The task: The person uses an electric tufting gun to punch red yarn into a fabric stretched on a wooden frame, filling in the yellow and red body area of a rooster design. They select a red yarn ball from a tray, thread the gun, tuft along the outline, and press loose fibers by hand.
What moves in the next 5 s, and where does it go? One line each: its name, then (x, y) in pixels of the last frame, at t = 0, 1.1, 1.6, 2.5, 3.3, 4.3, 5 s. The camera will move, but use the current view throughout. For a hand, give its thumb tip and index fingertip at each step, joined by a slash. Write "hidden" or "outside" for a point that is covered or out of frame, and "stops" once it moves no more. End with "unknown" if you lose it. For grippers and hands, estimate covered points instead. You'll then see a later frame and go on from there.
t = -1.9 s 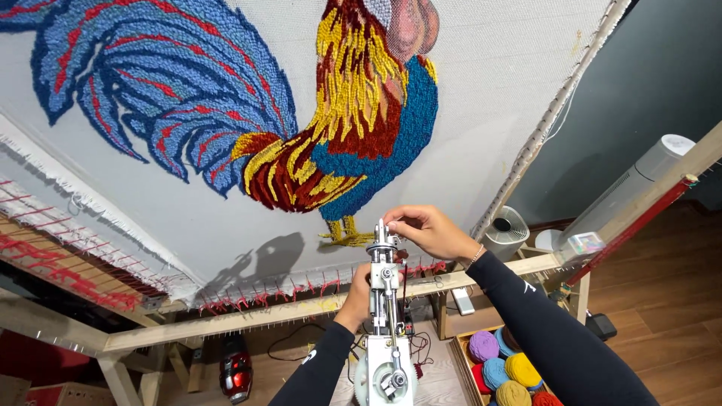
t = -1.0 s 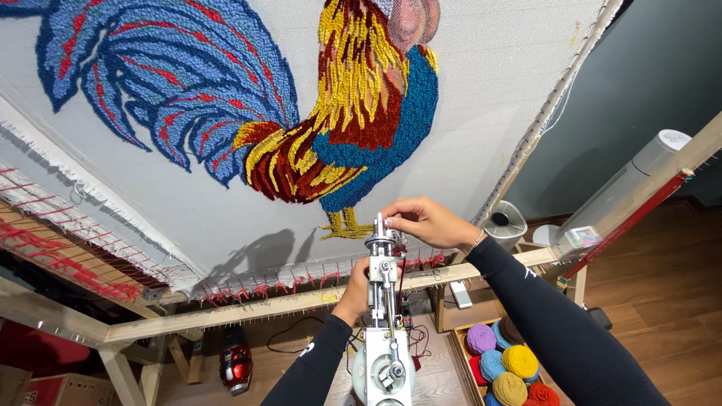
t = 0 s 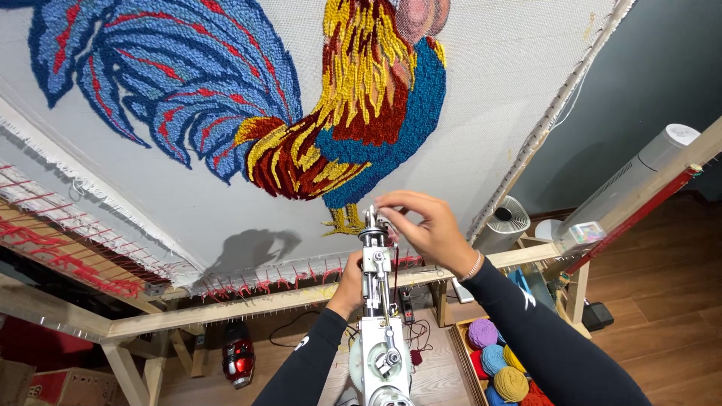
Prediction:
dark red yarn strand: (397, 265) (400, 263) (400, 258) (397, 255) (401, 259) (400, 260) (402, 251)
left hand: (382, 273)/(376, 253) (390, 264)/(395, 255) (390, 273)/(394, 257) (385, 273)/(383, 262) (393, 270)/(396, 260) (381, 268)/(384, 254) (380, 269)/(373, 252)
right hand: (387, 214)/(381, 206) (406, 249)/(412, 242) (400, 238)/(403, 230) (390, 233)/(394, 219) (378, 211)/(365, 214) (436, 257)/(433, 254) (420, 249)/(416, 252)

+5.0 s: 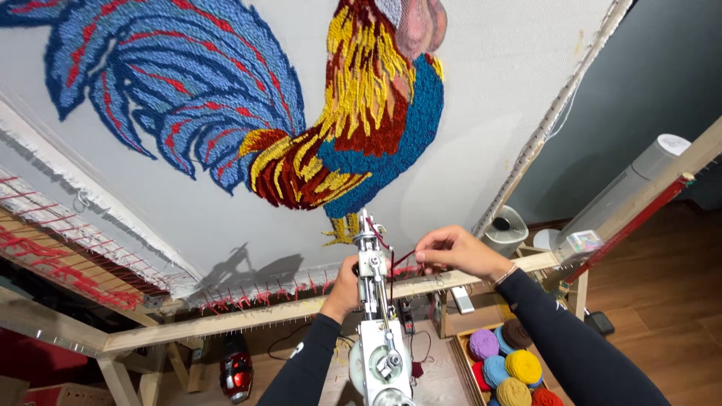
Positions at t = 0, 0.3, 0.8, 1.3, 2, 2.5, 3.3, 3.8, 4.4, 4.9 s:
white and blue tufting gun: (381, 332) (376, 329) (374, 332) (350, 331) (359, 305) (368, 293) (371, 295) (363, 287) (361, 298) (391, 288)
dark red yarn strand: (404, 258) (410, 248) (442, 228) (362, 258) (372, 247) (383, 233) (384, 238) (382, 232) (380, 240) (418, 214)
wire threader with red tassel: hidden hidden (480, 271) (478, 238) (476, 199) (424, 201) (394, 218) (406, 226) (456, 182) (455, 183)
left hand: (381, 276)/(374, 260) (373, 273)/(368, 258) (376, 271)/(375, 259) (357, 271)/(357, 256) (361, 245)/(371, 241) (376, 234)/(383, 223) (376, 236)/(385, 232) (368, 226)/(382, 227) (360, 239)/(365, 241) (370, 235)/(362, 239)
right hand: (421, 256)/(417, 259) (441, 236)/(436, 238) (504, 201)/(498, 203) (529, 153)/(529, 151) (500, 148)/(499, 145) (458, 169)/(454, 170) (420, 195)/(414, 194) (467, 162)/(465, 160) (451, 168)/(456, 163) (450, 225)/(439, 233)

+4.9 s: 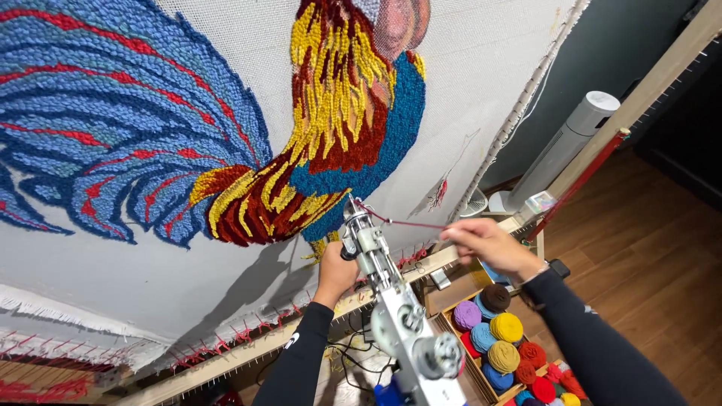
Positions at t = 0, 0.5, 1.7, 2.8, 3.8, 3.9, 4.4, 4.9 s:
white and blue tufting gun: (397, 307) (436, 276) (433, 264) (489, 202) (529, 191) (529, 195) (533, 183) (537, 181)
dark red yarn strand: (415, 224) (467, 203) (465, 207) hidden (407, 240) (408, 246) (417, 227) (416, 229)
left hand: (361, 253)/(353, 259) (373, 230)/(366, 246) (367, 232)/(364, 242) (397, 199)/(400, 209) (430, 168)/(428, 176) (433, 170)/(430, 175) (442, 160)/(436, 168) (436, 158)/(432, 161)
right hand: (453, 233)/(442, 241) (579, 219)/(566, 223) (599, 228)/(590, 226) (581, 273)/(531, 238) (587, 251)/(529, 247) (567, 258)/(529, 250) (561, 261)/(535, 247) (566, 258)/(535, 235)

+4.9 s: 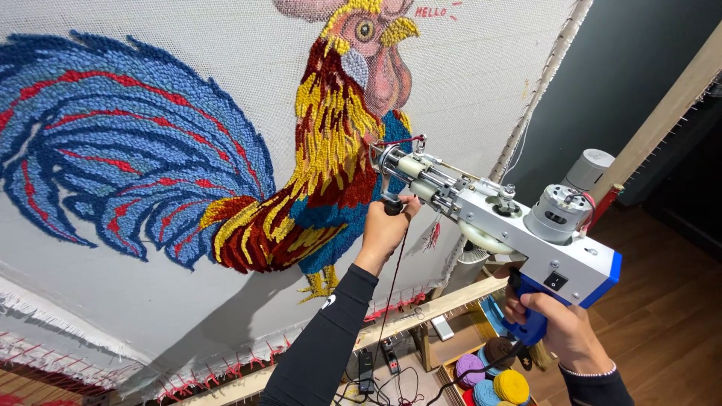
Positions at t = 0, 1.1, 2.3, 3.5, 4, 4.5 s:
white and blue tufting gun: (504, 226) (484, 212) (449, 204) (440, 203) (516, 218) (527, 217)
dark red yarn strand: (398, 265) (393, 256) (379, 244) (376, 247) (406, 253) (423, 242)
left hand: (417, 201)/(415, 204) (407, 189)/(406, 190) (379, 184)/(384, 172) (392, 176)/(387, 185) (426, 197)/(428, 200) (365, 148)/(383, 152)
right hand: (527, 298)/(503, 275) (503, 282)/(486, 261) (450, 270)/(439, 260) (464, 275)/(464, 259) (540, 302)/(519, 266) (550, 301)/(525, 271)

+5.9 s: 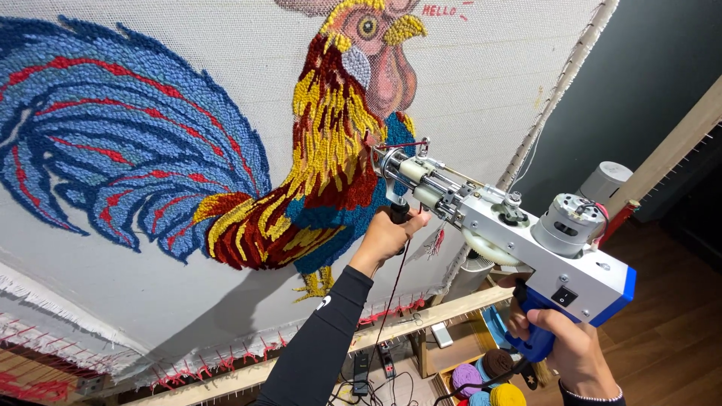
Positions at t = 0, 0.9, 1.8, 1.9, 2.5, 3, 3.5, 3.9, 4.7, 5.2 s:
white and blue tufting gun: (502, 231) (466, 204) (465, 204) (464, 206) (460, 208) (467, 208) (529, 225) (539, 225) (518, 231) (505, 231)
dark red yarn strand: (403, 265) (384, 260) (393, 251) (389, 247) (378, 251) (375, 254) (403, 258) (425, 237) (416, 248) (406, 268)
left hand: (428, 216)/(418, 226) (408, 183)/(406, 191) (402, 180)/(400, 188) (400, 182)/(401, 188) (399, 181)/(399, 185) (403, 182)/(399, 186) (433, 201)/(436, 204) (373, 158)/(386, 159) (396, 201)/(399, 191) (428, 216)/(427, 220)
right hand: (534, 315)/(507, 283) (490, 276)/(492, 259) (477, 274)/(472, 262) (471, 275)/(461, 265) (463, 276)/(453, 262) (478, 281)/(469, 263) (553, 312)/(529, 272) (557, 308)/(533, 270) (545, 313)/(522, 275) (538, 311)/(517, 280)

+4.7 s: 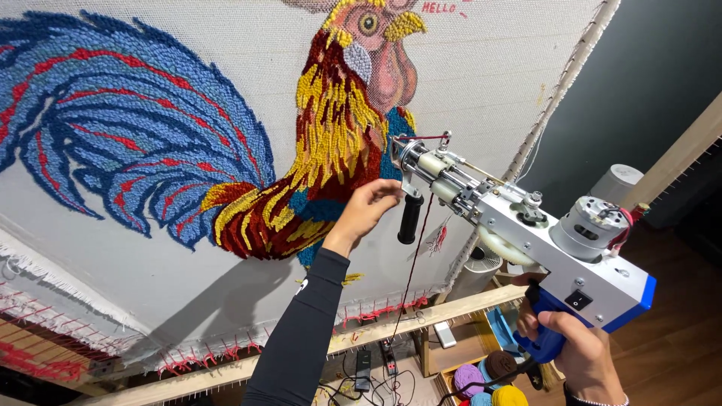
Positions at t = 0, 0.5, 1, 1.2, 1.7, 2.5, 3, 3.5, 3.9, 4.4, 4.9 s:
white and blue tufting gun: (521, 233) (509, 234) (505, 233) (505, 233) (474, 212) (459, 209) (458, 203) (460, 204) (462, 200) (477, 205) (545, 223)
dark red yarn strand: (417, 248) (408, 268) (406, 270) (406, 271) (393, 264) (398, 261) (391, 256) (383, 257) (392, 249) (392, 251) (418, 256)
left hand: (399, 200)/(402, 191) (430, 216)/(430, 221) (429, 228)/(426, 229) (434, 229)/(429, 229) (416, 191)/(416, 198) (406, 185)/(407, 197) (406, 182)/(405, 192) (407, 180)/(406, 189) (404, 178)/(407, 185) (411, 184)/(412, 188) (441, 211)/(443, 212)
right hand: (547, 317)/(524, 279) (540, 315)/(520, 283) (537, 314)/(513, 283) (536, 312)/(514, 280) (497, 282)/(493, 264) (483, 287)/(490, 270) (481, 283)/(485, 266) (481, 281)/(483, 269) (477, 277)/(478, 270) (494, 282)/(492, 265) (570, 310)/(539, 268)

